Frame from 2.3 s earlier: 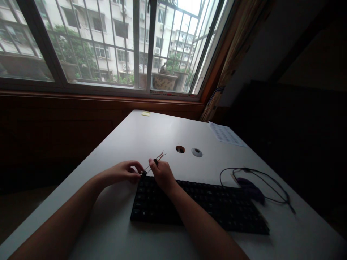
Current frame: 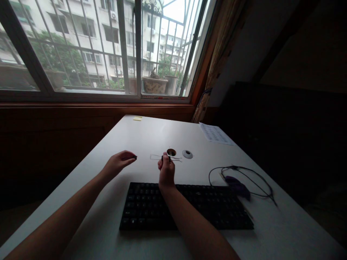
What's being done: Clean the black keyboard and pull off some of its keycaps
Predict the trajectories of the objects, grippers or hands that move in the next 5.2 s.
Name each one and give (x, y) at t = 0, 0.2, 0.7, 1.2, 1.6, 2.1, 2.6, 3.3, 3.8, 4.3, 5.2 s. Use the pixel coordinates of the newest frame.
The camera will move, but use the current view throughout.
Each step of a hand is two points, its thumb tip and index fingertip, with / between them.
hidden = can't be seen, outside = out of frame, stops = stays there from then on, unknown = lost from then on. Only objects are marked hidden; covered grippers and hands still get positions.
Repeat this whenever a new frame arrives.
wire keycap puller: (167, 158) (167, 158) (166, 157) (165, 158) (165, 158) (164, 158) (156, 161) (148, 171) (149, 172) (151, 169) (154, 168)
left hand: (136, 160)/(135, 157) (140, 156)/(139, 154) (138, 158)/(138, 157) (138, 159)/(138, 155) (138, 158)/(138, 157) (138, 158)/(138, 156) (133, 152)/(131, 149) (136, 177)/(135, 178) (136, 181)/(136, 182) (137, 180)/(138, 180) (140, 182)/(141, 179)
right hand: (166, 152)/(162, 166) (166, 152)/(162, 166) (164, 152)/(161, 166) (164, 151)/(161, 166) (163, 152)/(160, 166) (162, 152)/(160, 166) (151, 156)/(154, 171) (141, 171)/(145, 182) (142, 173)/(149, 184) (144, 169)/(153, 181) (147, 166)/(153, 179)

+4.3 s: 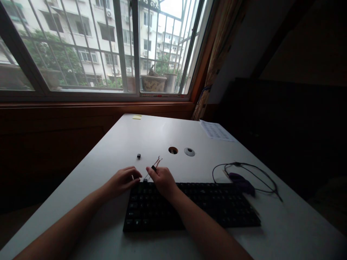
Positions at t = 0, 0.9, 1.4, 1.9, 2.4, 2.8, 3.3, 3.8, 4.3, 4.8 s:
wire keycap puller: (154, 168) (157, 166) (158, 165) (159, 165) (162, 163) (168, 162) (166, 163) (163, 164) (162, 164) (158, 168)
black keycap: (145, 181) (142, 178) (140, 174) (140, 172) (136, 169) (136, 169) (137, 170) stops
left hand: (139, 180)/(140, 180) (142, 181)/(144, 178) (141, 178)/(143, 174) (139, 174)/(140, 169) (137, 172)/(136, 167) (139, 172)/(139, 168) (139, 174)/(140, 170) (140, 175)/(140, 172) stops
right hand: (147, 168)/(156, 180) (150, 165)/(156, 179) (153, 162)/(158, 178) (153, 161)/(158, 177) (157, 160)/(159, 175) (162, 161)/(159, 165) (160, 162)/(157, 165) (158, 162)/(155, 165) (156, 163)/(153, 165) (147, 170)/(147, 170)

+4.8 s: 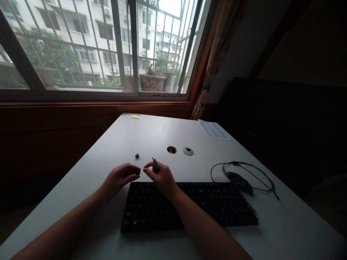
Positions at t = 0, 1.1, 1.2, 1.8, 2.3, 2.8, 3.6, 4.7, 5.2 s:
wire keycap puller: (156, 168) (153, 171) (153, 171) (154, 170) (153, 171) (152, 171) (154, 169) (147, 152) (146, 152)
black keycap: (137, 171) (139, 173) (139, 172) (140, 171) (139, 172) (139, 173) (142, 169) (143, 156) (142, 156)
left hand: (139, 176)/(139, 172) (139, 178)/(137, 173) (139, 177)/(137, 173) (138, 176)/(138, 170) (138, 175)/(139, 173) (138, 175)/(140, 174) (133, 168)/(135, 167) (128, 157)/(127, 156) (129, 155)/(129, 155)
right hand: (145, 170)/(145, 170) (140, 175)/(141, 171) (141, 175)/(141, 170) (142, 173)/(142, 168) (140, 174)/(141, 170) (140, 175)/(141, 170) (143, 173)/(143, 168) (144, 157)/(143, 154) (142, 157)/(142, 154)

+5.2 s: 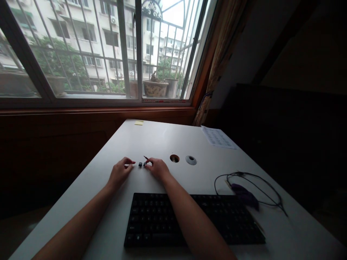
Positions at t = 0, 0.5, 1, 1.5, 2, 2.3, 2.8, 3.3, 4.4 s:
wire keycap puller: (150, 161) (148, 161) (147, 162) (147, 161) (146, 162) (146, 162) (146, 162) (146, 162) (156, 151)
right hand: (146, 166)/(146, 163) (144, 166)/(144, 162) (143, 166)/(144, 162) (143, 166)/(143, 162) (143, 166)/(143, 162) (143, 167)/(143, 162) (143, 167)/(143, 162) (143, 167)/(143, 162) (152, 150)/(150, 155)

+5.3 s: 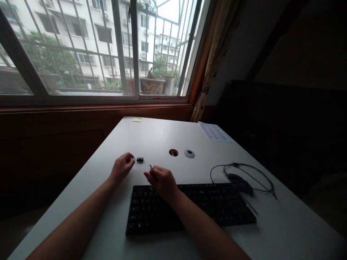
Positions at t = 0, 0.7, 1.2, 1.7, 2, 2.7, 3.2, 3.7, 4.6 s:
wire keycap puller: (152, 173) (152, 170) (151, 170) (146, 179) (154, 171) (157, 167) (163, 162) stops
black keycap: hidden hidden hidden hidden hidden (151, 184) (153, 177) (153, 177) (150, 173)
left hand: (134, 159)/(133, 161) (135, 159)/(134, 162) (135, 160)/(134, 162) (135, 160)/(134, 162) (135, 160)/(134, 162) (138, 162)/(138, 164) (147, 178)/(150, 173) (152, 180)/(152, 171) (150, 175)/(149, 170)
right hand: (145, 173)/(150, 180) (145, 173)/(150, 178) (143, 174)/(149, 179) (139, 183)/(146, 185) (145, 172)/(152, 180) (148, 167)/(151, 176) (157, 158)/(156, 169) (158, 158)/(156, 167) (159, 157)/(156, 165)

